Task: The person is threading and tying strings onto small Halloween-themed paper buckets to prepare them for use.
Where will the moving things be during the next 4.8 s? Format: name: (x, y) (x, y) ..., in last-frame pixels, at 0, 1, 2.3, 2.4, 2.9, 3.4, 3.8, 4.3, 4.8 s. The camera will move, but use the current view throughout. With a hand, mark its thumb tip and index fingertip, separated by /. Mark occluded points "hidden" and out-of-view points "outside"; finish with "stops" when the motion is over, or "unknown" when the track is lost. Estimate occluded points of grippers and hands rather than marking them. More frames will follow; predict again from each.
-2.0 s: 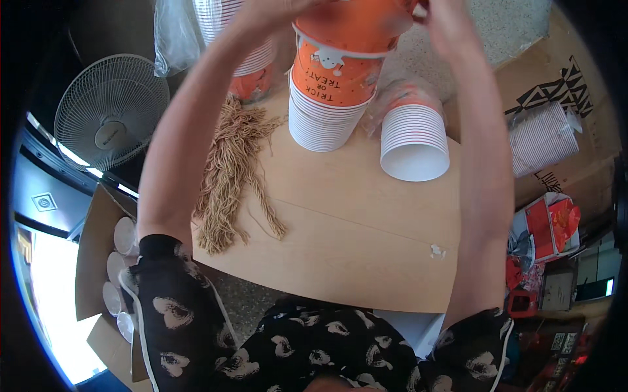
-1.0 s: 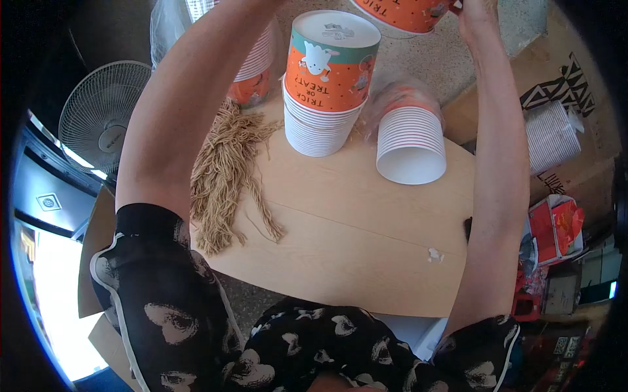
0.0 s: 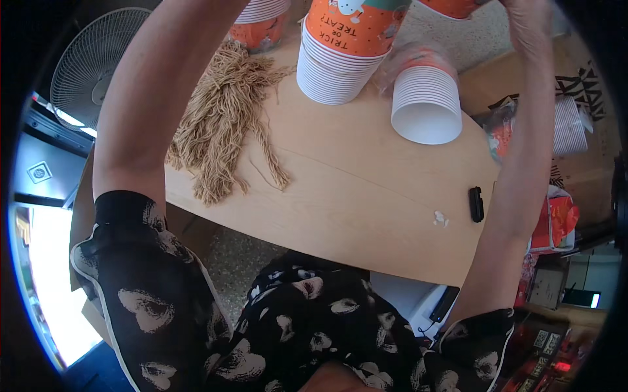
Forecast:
orange trick-or-treat paper bucket: (449, 6) (362, 13) (377, 18) (377, 18) (377, 18) (375, 14) outside outside (398, 207)
orange trick-or-treat paper bucket: (353, 24) (353, 24) (353, 24) (353, 24) (353, 24) (353, 24) (353, 24) (353, 24) (375, 31)
left hand: outside (318, 7)/outside (293, 57)/(293, 50) (297, 61)/(296, 54) (310, 59)/(313, 63) (350, 17)/outside outside outside (409, 35)/outside

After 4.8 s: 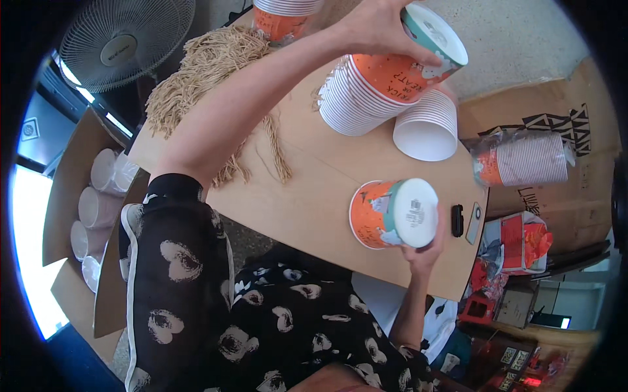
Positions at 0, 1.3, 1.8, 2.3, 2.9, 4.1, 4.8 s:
orange trick-or-treat paper bucket: (394, 214) (392, 213) (392, 213) (392, 213) (392, 213) (446, 33) (410, 52)
orange trick-or-treat paper bucket: (408, 53) (522, 29) (472, 32) (413, 53) (402, 54) (402, 54) hidden
right hand: (401, 241)/(440, 204) (465, 23)/(466, 18) (431, 40)/(420, 31) (469, 63)/(442, 53) (419, 103)/(421, 88) (504, 32)/(479, 21) (463, 113)/(463, 106)

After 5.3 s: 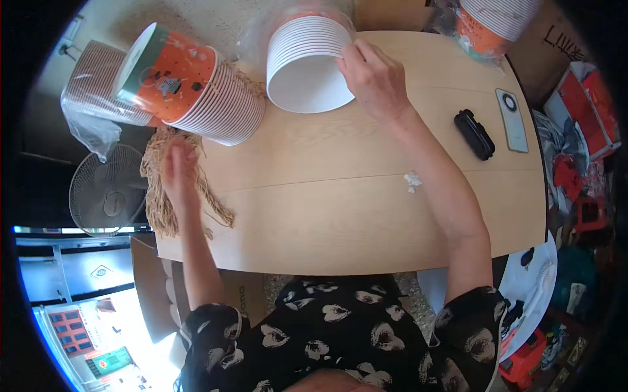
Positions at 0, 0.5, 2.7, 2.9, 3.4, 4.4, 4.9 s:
orange paper bucket with white interior: (310, 82) (325, 79) (256, 211) (256, 211) (256, 211) (252, 214) (250, 213)
piece of tan twine: hidden hidden (267, 278) (269, 273) (296, 286) (295, 266) (288, 259)
left hand: (175, 151)/(175, 140) (254, 237)/(253, 226) (271, 293)/(273, 269) (273, 287)/(273, 262) (290, 285)/(280, 256) (267, 258)/(263, 254) (262, 250)/(268, 237)
right hand: (341, 62)/(351, 62) (362, 57)/(369, 52) (292, 286)/(277, 260) (303, 286)/(293, 276) (302, 294)/(301, 287) (293, 264)/(294, 263) (291, 253)/(292, 252)

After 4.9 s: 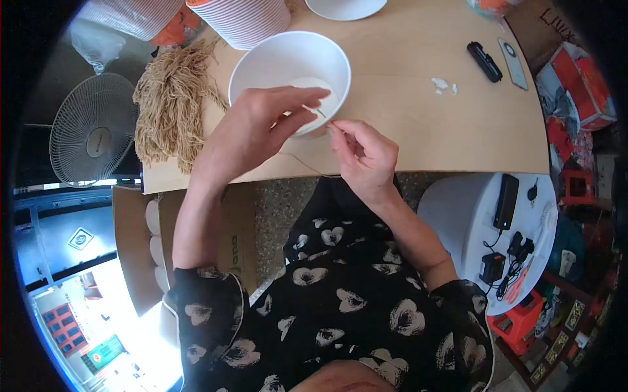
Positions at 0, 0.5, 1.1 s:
orange paper bucket with white interior: (289, 80) (291, 76) (262, 84)
piece of tan twine: (332, 131) (323, 123) (324, 115)
left hand: (306, 114)/(315, 98) (316, 116)/(315, 113) (315, 129)/(332, 90)
right hand: (331, 131)/(334, 128) (328, 129)/(330, 110) (334, 114)/(329, 108)

